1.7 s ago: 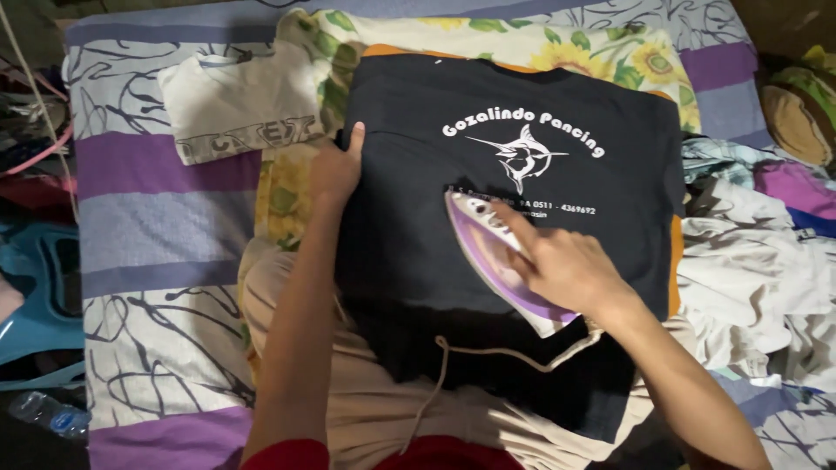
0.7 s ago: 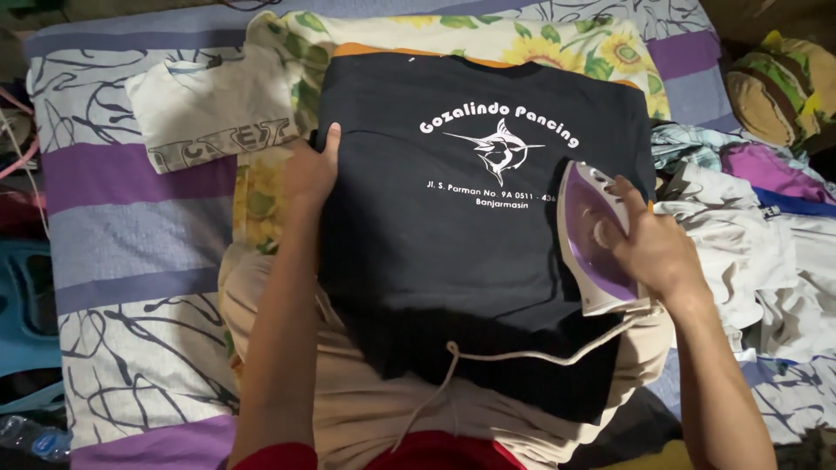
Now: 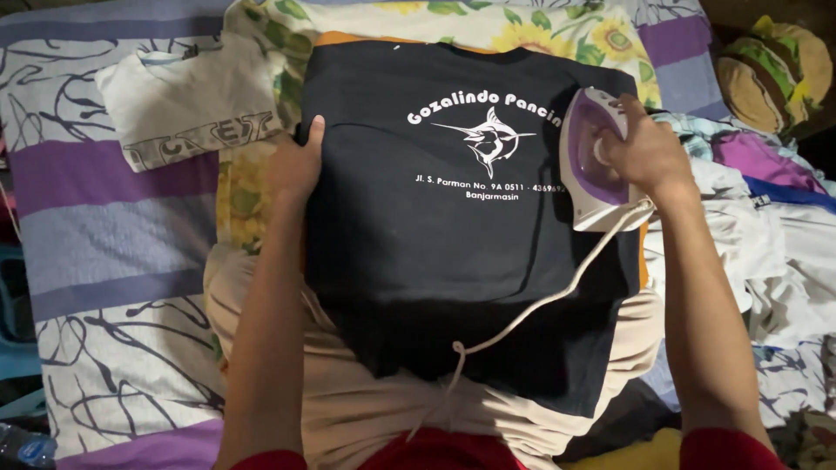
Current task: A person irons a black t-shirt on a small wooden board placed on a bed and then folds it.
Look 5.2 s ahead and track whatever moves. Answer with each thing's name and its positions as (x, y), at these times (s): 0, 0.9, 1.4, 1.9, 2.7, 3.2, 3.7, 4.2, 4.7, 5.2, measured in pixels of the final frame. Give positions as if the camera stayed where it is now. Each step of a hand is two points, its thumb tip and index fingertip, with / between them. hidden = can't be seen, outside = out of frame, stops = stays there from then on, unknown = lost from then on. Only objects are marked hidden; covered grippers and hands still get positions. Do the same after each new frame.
purple and white clothes iron: (601, 161) (601, 161) (463, 189) (409, 139) (541, 271) (433, 268) (110, 226) (219, 169) (242, 202) (267, 185)
left hand: (318, 118)/(291, 136) (328, 121)/(303, 109) (347, 137)/(334, 105) (341, 132)/(334, 102) (345, 154)/(342, 102) (462, 318)/(446, 287) (35, 203)/(52, 182) (222, 170)/(219, 166) (254, 196)/(240, 191) (324, 294)/(299, 272)
right hand: (604, 132)/(622, 98) (605, 135)/(622, 95) (460, 173)/(453, 133) (402, 119)/(393, 71) (541, 270)/(550, 209) (432, 333)/(482, 246) outside outside (618, 310)/(620, 296) (622, 297)/(642, 288)

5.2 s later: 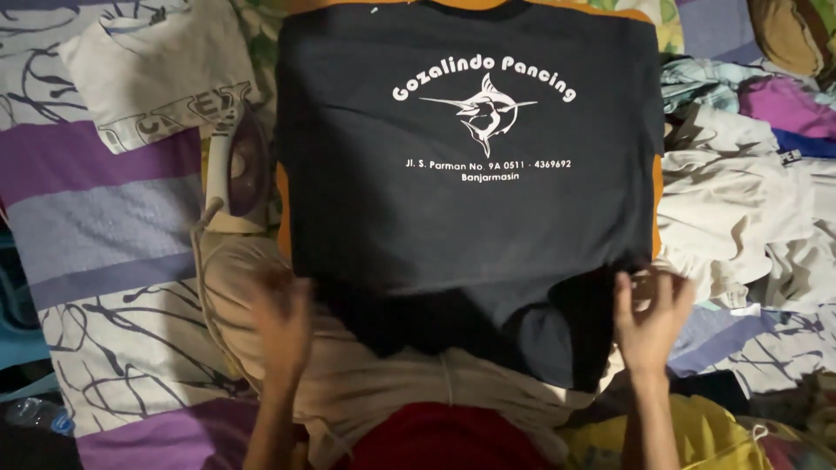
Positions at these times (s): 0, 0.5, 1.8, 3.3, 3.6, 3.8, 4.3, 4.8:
black t-shirt with white print: (472, 193) (469, 154) (473, 155) (480, 139) (508, 145) (517, 147) stops
left hand: (304, 284)/(278, 262) (389, 141)/(353, 90) (328, 307)/(323, 299) unknown
right hand: (621, 274)/(643, 265) (535, 145)/(558, 97) (402, 369)/(389, 352) (390, 312)/(386, 299) (446, 322)/(444, 314) (453, 321)/(456, 312) (454, 323)/(460, 314) (468, 310)/(483, 301)

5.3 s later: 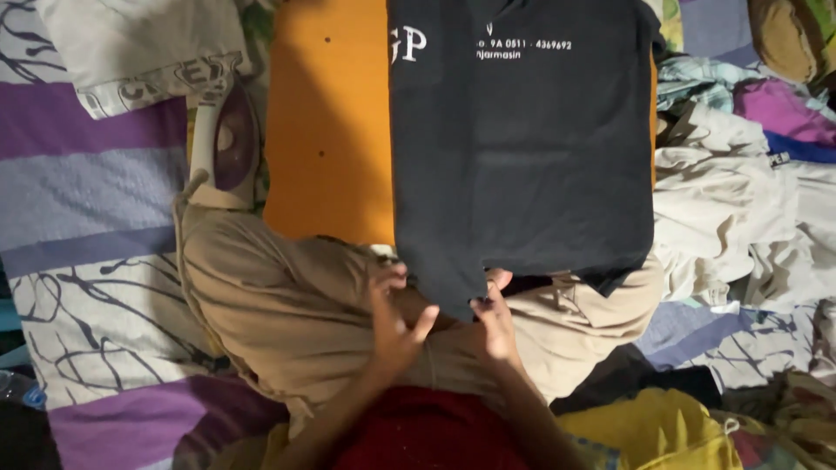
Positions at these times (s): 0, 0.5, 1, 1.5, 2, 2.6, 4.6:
black t-shirt with white print: (517, 137) (518, 143) (506, 143) (510, 134) (498, 125) (499, 124) (462, 123)
left hand: (427, 298)/(390, 271) (420, 300)/(397, 270) (388, 319)/(382, 325) (432, 282)/(434, 261) (603, 185)/(615, 156) (673, 123)/(646, 88) unknown
right hand: (469, 294)/(469, 283) (475, 309)/(465, 277) (462, 313)/(471, 316) (561, 283)/(574, 284) (574, 273)/(605, 268) (581, 276)/(593, 280) (515, 281)/(522, 276)

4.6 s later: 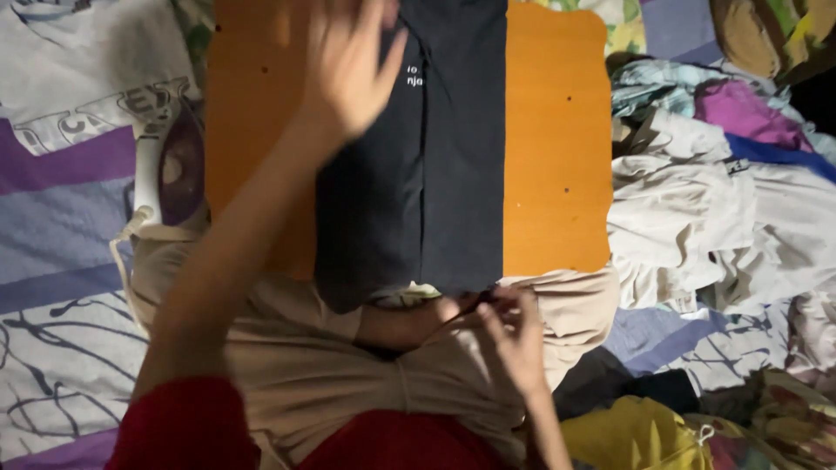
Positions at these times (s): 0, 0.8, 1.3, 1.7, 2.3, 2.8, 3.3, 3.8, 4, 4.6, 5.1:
black t-shirt with white print: (415, 150) (413, 199) (405, 229) (415, 218) (406, 217) stops
right hand: (479, 309)/(487, 304) (460, 390)/(457, 359) (535, 293)/(533, 275) (546, 43)/(533, 30) (500, 37)/(512, 47) (514, 17)/(521, 21) (412, 113)/(413, 61) (417, 35)/(416, 5) (390, 26)/(387, 13) (386, 54)/(386, 47) (384, 46)/(383, 48)

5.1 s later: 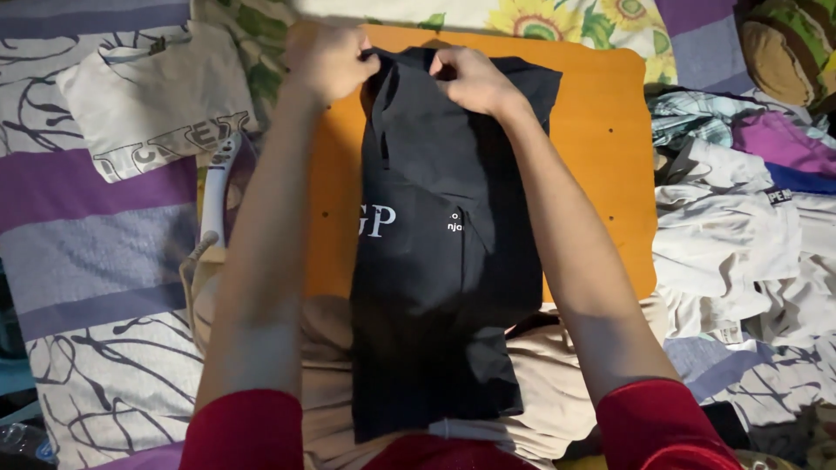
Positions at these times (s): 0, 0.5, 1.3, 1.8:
left hand: (376, 52)/(352, 68) (374, 58)/(374, 43) (406, 84)/(386, 83) (525, 51)/(517, 58)
right hand: (436, 83)/(434, 85) (424, 75)/(424, 77) (562, 40)/(567, 48) (547, 116)/(551, 123)

